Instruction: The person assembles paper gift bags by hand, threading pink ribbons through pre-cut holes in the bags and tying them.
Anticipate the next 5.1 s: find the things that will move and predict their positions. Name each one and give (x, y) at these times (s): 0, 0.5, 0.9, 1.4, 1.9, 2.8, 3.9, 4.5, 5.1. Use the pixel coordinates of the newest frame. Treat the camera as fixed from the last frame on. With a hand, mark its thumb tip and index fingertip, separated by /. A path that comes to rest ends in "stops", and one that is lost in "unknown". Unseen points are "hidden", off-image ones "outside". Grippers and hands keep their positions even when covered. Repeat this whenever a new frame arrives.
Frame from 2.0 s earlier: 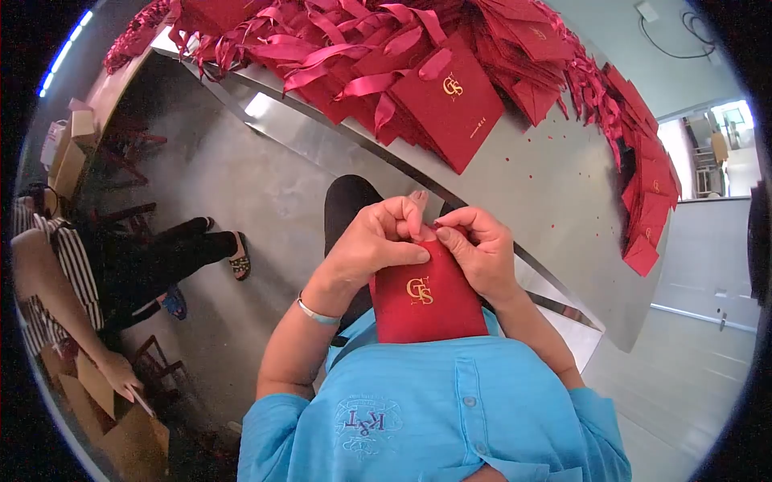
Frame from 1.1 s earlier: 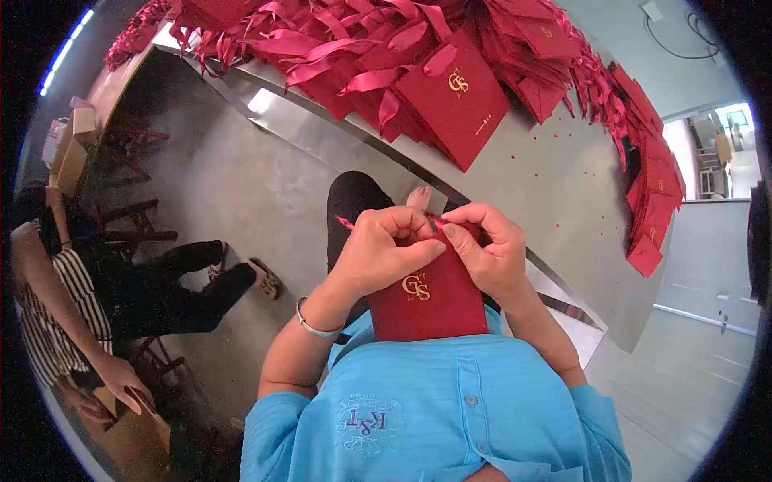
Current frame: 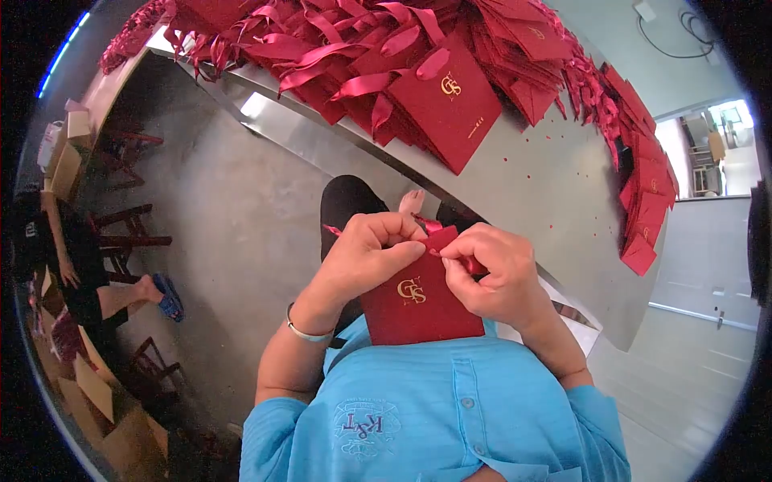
red paper gift bag with gold logo: (420, 296) (423, 301) (432, 306) (479, 322) (493, 341) (552, 325) (528, 266) stops
pink satin ribbon: (466, 261) (464, 261) (474, 253) (518, 295) (527, 329) (544, 298) (554, 238) (546, 237) (555, 237)
left hand: (417, 249)/(421, 245) (426, 250)/(430, 246) (437, 252)/(443, 245) (490, 288)/(500, 273) (506, 307)/(510, 299) (547, 307)/(558, 297) (553, 232)/(550, 222) stops
right hand: (456, 256)/(454, 254) (452, 253)/(455, 251) (468, 249)/(474, 241) (511, 267)/(499, 258) (525, 301)/(514, 281) (574, 263)/(552, 275) (573, 194)/(572, 196) (572, 182)/(575, 185) (589, 173)/(587, 174)

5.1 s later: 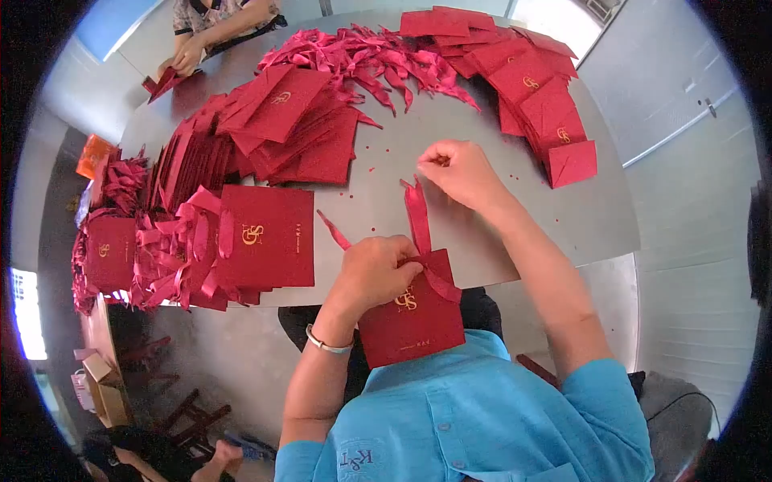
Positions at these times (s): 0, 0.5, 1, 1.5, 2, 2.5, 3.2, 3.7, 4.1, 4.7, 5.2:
red paper gift bag with gold logo: (411, 313) (413, 312) (414, 311) (413, 316) (413, 316) (416, 313) (414, 319) (405, 312) (396, 320) (386, 343) (381, 351)
pink satin ribbon: (429, 263) (428, 263) (430, 267) (441, 283) (450, 276) (462, 253) (413, 236) (407, 242) (384, 257) (378, 282) (369, 294)
left hand: (415, 267)/(409, 257) (418, 266)/(413, 260) (413, 267)/(410, 258) (414, 266)/(410, 259) (415, 265)/(408, 256) (415, 262)/(408, 255) (411, 266)/(407, 258) (375, 271)/(388, 255) (360, 287)/(372, 270) (354, 323)/(351, 304) (355, 335)/(349, 312)
right hand: (424, 167)/(428, 166) (406, 179)/(414, 177) (433, 152)/(438, 159) (458, 301)/(464, 287) (473, 283)/(463, 280) (467, 276)/(464, 268) (420, 262)/(418, 251) (419, 255)/(418, 249) (399, 273)/(399, 267) (393, 297)/(391, 290) (384, 303)/(383, 298)

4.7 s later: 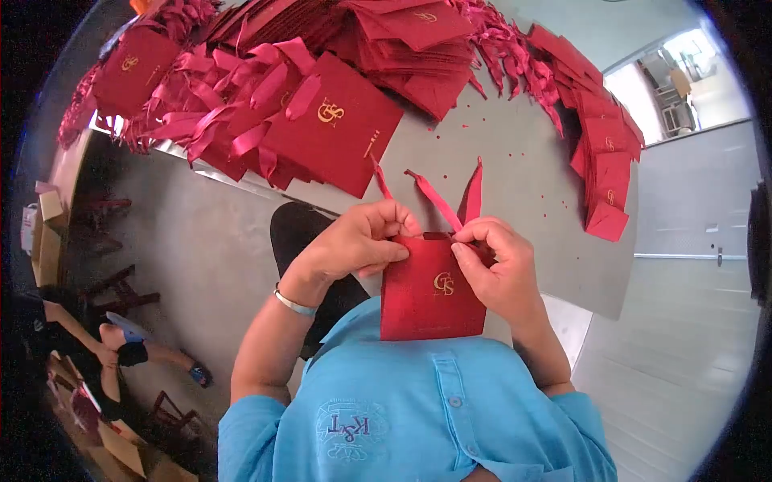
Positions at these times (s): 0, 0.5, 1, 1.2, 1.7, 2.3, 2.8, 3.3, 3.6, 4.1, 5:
red paper gift bag with gold logo: (432, 289) (425, 296) (425, 299) (424, 298) (422, 298) (419, 295) (407, 295) stops
pink satin ribbon: (456, 225) (443, 233) (444, 237) (445, 236) (442, 235) (443, 231) (420, 234) (428, 232) stops
left hand: (404, 255)/(413, 234) (403, 268)/(412, 241) (404, 271)/(412, 243) (405, 272)/(412, 245) (403, 268)/(405, 245) (402, 264)/(407, 244) (399, 263)/(403, 248) (399, 264)/(404, 247) (402, 262)/(407, 246) (400, 261)/(405, 247) (395, 263)/(402, 247)
right hand: (463, 246)/(467, 238) (453, 247)/(458, 242) (453, 251)/(460, 245) (455, 250)/(460, 246) (451, 249)/(457, 246) (451, 245)/(458, 242) (424, 258)/(421, 256) (430, 265)/(429, 265) (434, 267)/(433, 267) (433, 266)/(433, 267) (428, 257)/(429, 255)

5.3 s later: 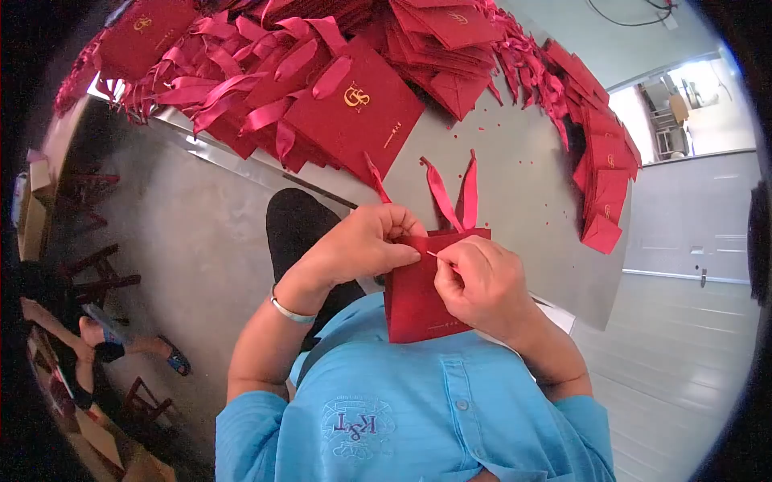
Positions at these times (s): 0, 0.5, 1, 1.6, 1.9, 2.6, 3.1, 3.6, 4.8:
red paper gift bag with gold logo: (423, 292) (423, 294) (426, 291) (420, 295) (415, 295) (417, 297) (442, 297) (426, 314) (457, 289)
pink satin ribbon: (457, 227) (450, 224) (460, 262) (456, 225) (451, 219) (448, 212) (478, 266) (467, 279) (459, 247)
left hand: (416, 259)/(423, 243) (411, 256)/(417, 243) (411, 260)/(414, 247) (414, 256)/(421, 246) (414, 254)/(416, 246) (414, 249)/(418, 240) (426, 265)/(437, 246) (420, 274)/(426, 243) (422, 256)/(428, 237)
right hand: (450, 259)/(453, 259) (444, 256)/(446, 255) (453, 257)/(456, 258) (447, 260)/(450, 261) (440, 261)/(446, 261) (431, 252)/(434, 248) (448, 236)/(430, 231) (441, 258)/(419, 237) (477, 224)/(482, 205)

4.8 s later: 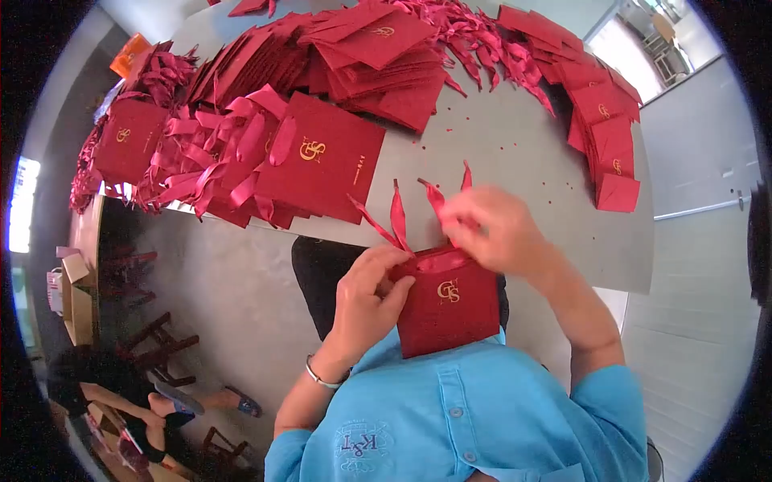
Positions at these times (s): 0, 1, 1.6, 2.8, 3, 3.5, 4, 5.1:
red paper gift bag with gold logo: (448, 301) (448, 314) (454, 317) (457, 318) (457, 319) (458, 321) (455, 310) (409, 238)
pink satin ribbon: (439, 261) (408, 238) (454, 276) (447, 276) (457, 277) (459, 278) (455, 268) (363, 184)
left hand: (407, 278)/(407, 260) (422, 273)/(431, 270) (433, 278)/(438, 271) (436, 276)/(440, 271) (434, 279)/(439, 277) (436, 276)/(442, 279) (422, 267)/(430, 263) (345, 221)/(335, 197)
right hand: (453, 234)/(450, 214) (412, 247)/(426, 242) (411, 212)/(423, 212) (391, 233)/(402, 205) (410, 213)/(427, 187) (439, 188)/(445, 181) (506, 250)/(504, 262) (501, 200)/(487, 198)

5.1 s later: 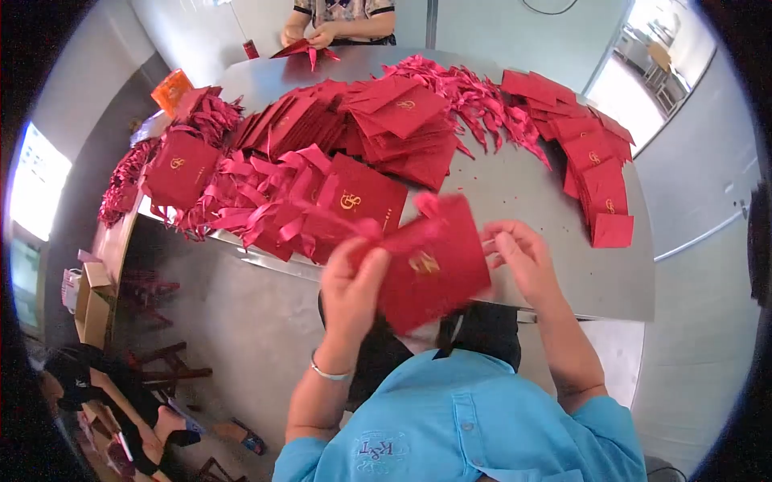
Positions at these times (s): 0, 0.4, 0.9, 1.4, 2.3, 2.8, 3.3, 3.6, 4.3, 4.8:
red paper gift bag with gold logo: (425, 265) (438, 256) (155, 133) (187, 167) stops
pink satin ribbon: (392, 224) (420, 217) (123, 116) (166, 160) hidden hidden hidden hidden hidden hidden
left hand: (378, 251)/(371, 233) (391, 241)/(384, 223) (121, 138)/(120, 138) (175, 171)/(161, 181) (467, 216)/(466, 207) (499, 194)/(496, 191) stops
right hand: (495, 238)/(486, 238) (479, 258)/(470, 238) (497, 264)/(496, 259) (493, 266)/(493, 264) (495, 264)/(494, 261) (513, 154)/(511, 146) (485, 129)/(491, 114) (563, 156)/(584, 133) (583, 192)/(606, 168) (579, 188)/(593, 157)

